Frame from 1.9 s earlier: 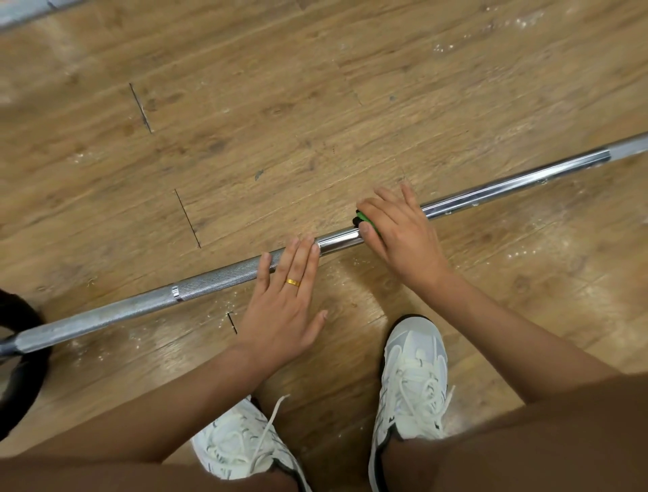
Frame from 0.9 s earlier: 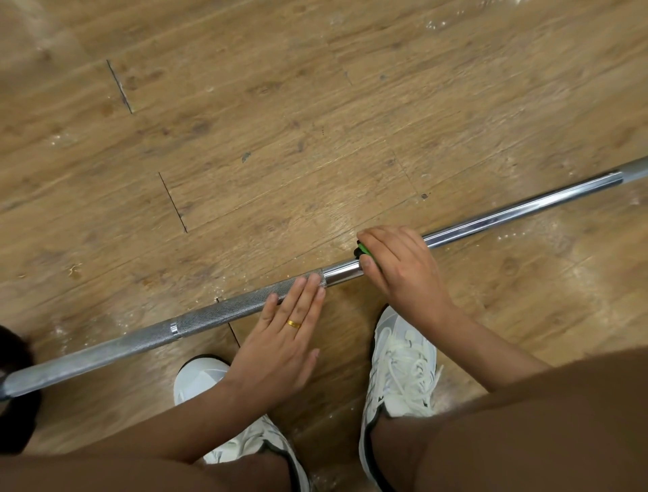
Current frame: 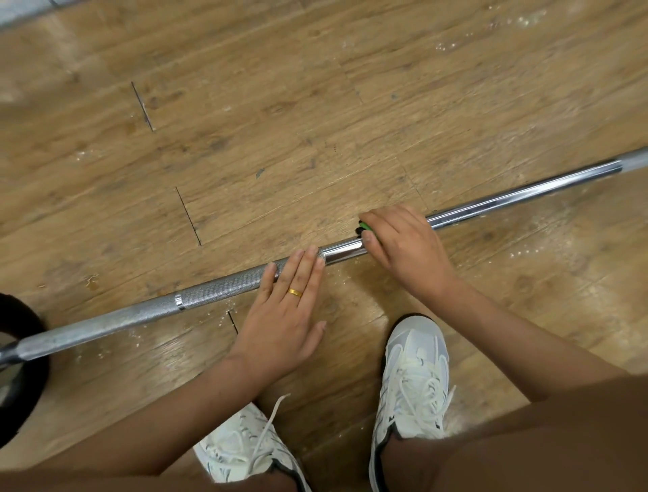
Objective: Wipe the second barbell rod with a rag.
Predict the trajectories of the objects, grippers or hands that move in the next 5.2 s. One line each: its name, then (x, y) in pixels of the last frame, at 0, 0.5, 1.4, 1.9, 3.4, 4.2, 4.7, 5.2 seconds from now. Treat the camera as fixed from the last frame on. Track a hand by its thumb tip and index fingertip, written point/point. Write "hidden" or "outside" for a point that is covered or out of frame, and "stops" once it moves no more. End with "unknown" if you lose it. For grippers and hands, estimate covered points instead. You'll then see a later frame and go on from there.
green and black scrubber: (366, 227) (365, 182) (322, 125) (341, 121) (374, 128) (395, 122) (397, 127) (398, 143)
chrome barbell with black plates: (473, 209) (455, 172) (427, 106) (425, 106) (435, 121) (457, 112) (453, 122) (446, 140)
left hand: (322, 317)/(314, 257) (312, 274)/(300, 211) (292, 194)/(277, 127) (283, 203)/(271, 132) (336, 205)/(331, 132) (351, 191)/(339, 131) (354, 202)/(341, 138) (357, 218)/(346, 152)
right hand: (369, 227)/(370, 215) (368, 184)/(370, 173) (325, 124)/(327, 119) (345, 121)/(345, 117) (376, 135)/(374, 107) (401, 131)/(400, 114) (400, 137)/(399, 121) (406, 151)/(400, 134)

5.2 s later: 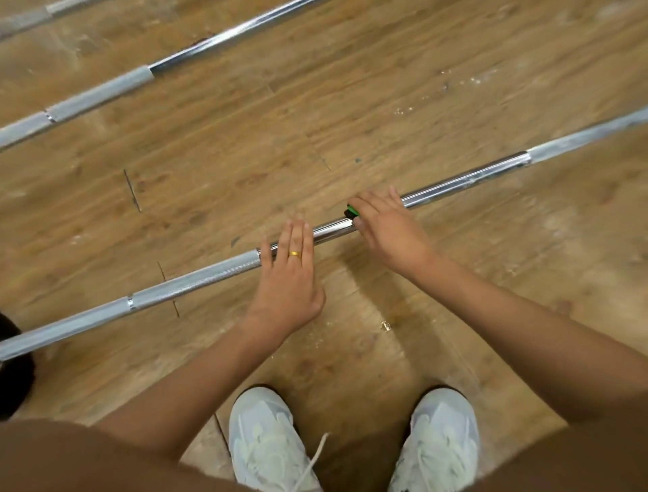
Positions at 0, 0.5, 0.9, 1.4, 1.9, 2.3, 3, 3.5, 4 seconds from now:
green and black scrubber: (352, 211) (367, 225) (372, 238) (374, 259) (379, 284) (378, 305) (372, 300) (382, 268) (385, 247)
chrome barbell with black plates: (396, 206) (406, 225) (415, 237) (421, 252) (430, 274) (439, 292) (438, 284) (430, 264) (419, 245)
left hand: (320, 284)/(303, 224) (327, 306)/(313, 247) (338, 318)/(318, 262) (346, 337)/(325, 281) (350, 372)/(335, 309) (352, 396)/(342, 330) (347, 386)/(339, 320) (342, 362)/(332, 298) (335, 342)/(325, 275)
right hand: (360, 218)/(354, 202) (372, 232)/(368, 215) (376, 244)/(373, 227) (382, 266)/(374, 246) (383, 290)/(378, 269) (385, 311)/(377, 289) (379, 306)/(370, 287) (388, 277)/(382, 261) (392, 257)/(387, 240)

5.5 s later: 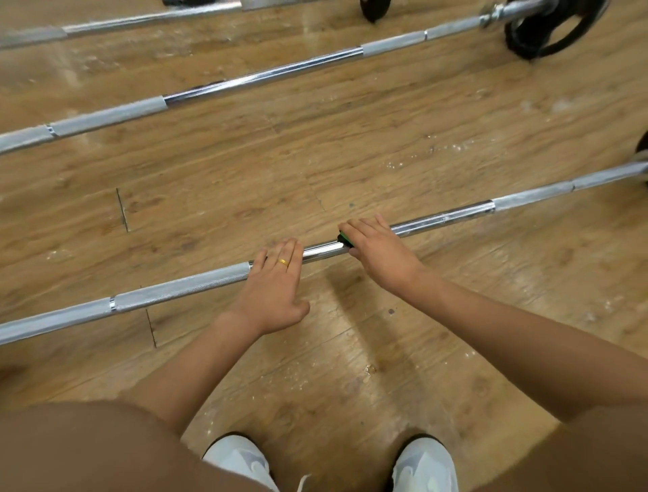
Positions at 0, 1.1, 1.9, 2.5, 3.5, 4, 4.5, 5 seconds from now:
green and black scrubber: (345, 239) (415, 231) (378, 226) (380, 226) (386, 220) (385, 237) (394, 253) (403, 265)
chrome barbell with black plates: (374, 236) (375, 233) (384, 228) (378, 230) (378, 232) (386, 244) (393, 260) (397, 275)
left hand: (309, 298)/(298, 237) (347, 281)/(342, 230) (359, 284)/(351, 223) (356, 286)/(351, 224) (364, 288)/(350, 229) (387, 292)/(357, 242) (396, 310)/(366, 261) (399, 331)/(371, 281)
right hand: (352, 246)/(342, 223) (425, 245)/(419, 222) (385, 232)/(377, 213) (389, 234)/(378, 212) (392, 230)/(387, 213) (392, 245)/(385, 229) (403, 260)/(393, 242) (411, 272)/(402, 253)

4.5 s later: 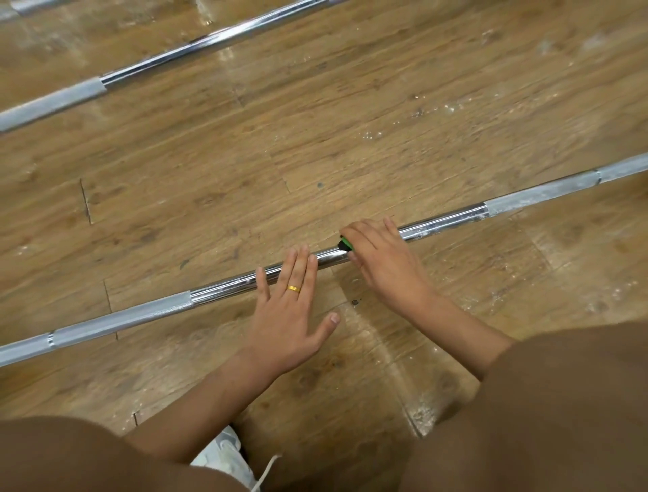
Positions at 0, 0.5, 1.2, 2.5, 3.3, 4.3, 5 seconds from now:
green and black scrubber: (346, 243) (354, 257) (371, 274) (363, 350) (376, 312) (350, 263) (337, 231)
chrome barbell with black plates: (341, 253) (346, 270) (354, 290) (378, 352) (371, 326) (354, 272) (345, 234)
left hand: (338, 310)/(310, 255) (342, 332)/(316, 277) (344, 363)/(322, 302) (333, 425)/(337, 358) (334, 389)/(330, 324) (321, 324)/(312, 265) (328, 271)/(297, 219)
right hand: (355, 251)/(346, 231) (362, 266)/(354, 243) (381, 281)/(369, 260) (381, 358)/(363, 331) (391, 323)/(376, 297) (367, 276)/(352, 250) (349, 244)/(336, 224)

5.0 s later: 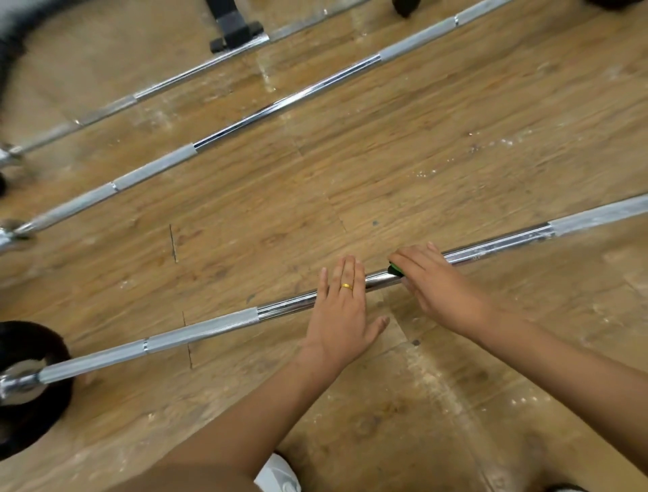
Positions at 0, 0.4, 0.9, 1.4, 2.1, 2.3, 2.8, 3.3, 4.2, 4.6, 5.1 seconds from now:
green and black scrubber: (396, 269) (401, 253) (400, 249) (407, 249) (434, 239) (424, 243) (431, 243) (432, 244) (435, 248) (452, 248) (452, 273)
chrome barbell with black plates: (405, 272) (399, 260) (396, 256) (401, 259) (395, 258) (393, 258) (395, 265) (401, 264) (397, 266) (394, 274) (401, 294)
left hand: (388, 309)/(356, 257) (396, 312)/(364, 254) (391, 313)/(364, 249) (375, 317)/(364, 253) (401, 299)/(380, 247) (397, 298)/(381, 246) (395, 306)/(385, 253) (417, 296)/(385, 260) (419, 299)/(385, 260) (424, 310)/(389, 268) (434, 337)/(399, 285)
right hand: (409, 282)/(395, 262) (413, 261)/(399, 242) (413, 254)/(398, 231) (416, 254)/(404, 233) (447, 250)/(435, 228) (436, 252)/(423, 230) (439, 251)/(429, 231) (440, 256)/(432, 235) (448, 255)/(436, 235) (463, 257)/(451, 236) (463, 283)/(451, 263)

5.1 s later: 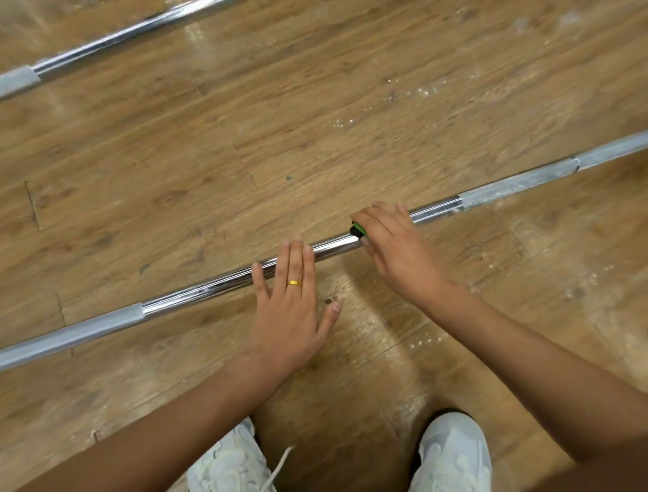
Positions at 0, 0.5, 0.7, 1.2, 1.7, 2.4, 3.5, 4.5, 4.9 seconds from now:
green and black scrubber: (358, 229) (376, 236) (364, 255) (383, 264) (395, 292) (370, 302) (345, 234) (342, 188) (389, 169)
chrome barbell with black plates: (306, 254) (310, 274) (315, 282) (322, 300) (327, 326) (331, 322) (310, 255) (298, 211) (299, 216)
left hand: (336, 297)/(304, 245) (340, 324)/(312, 271) (342, 340)/(315, 281) (347, 361)/(331, 293) (349, 390)/(339, 322) (338, 387)/(338, 319) (326, 308)/(315, 240) (320, 252)/(310, 183) (357, 248)/(324, 185)
right hand: (368, 239)/(357, 219) (385, 245)/(376, 227) (373, 263)/(363, 243) (391, 274)/(382, 254) (404, 302)/(395, 278) (388, 310)/(371, 285) (364, 241)/(350, 222) (353, 192)/(343, 176) (398, 178)/(388, 160)

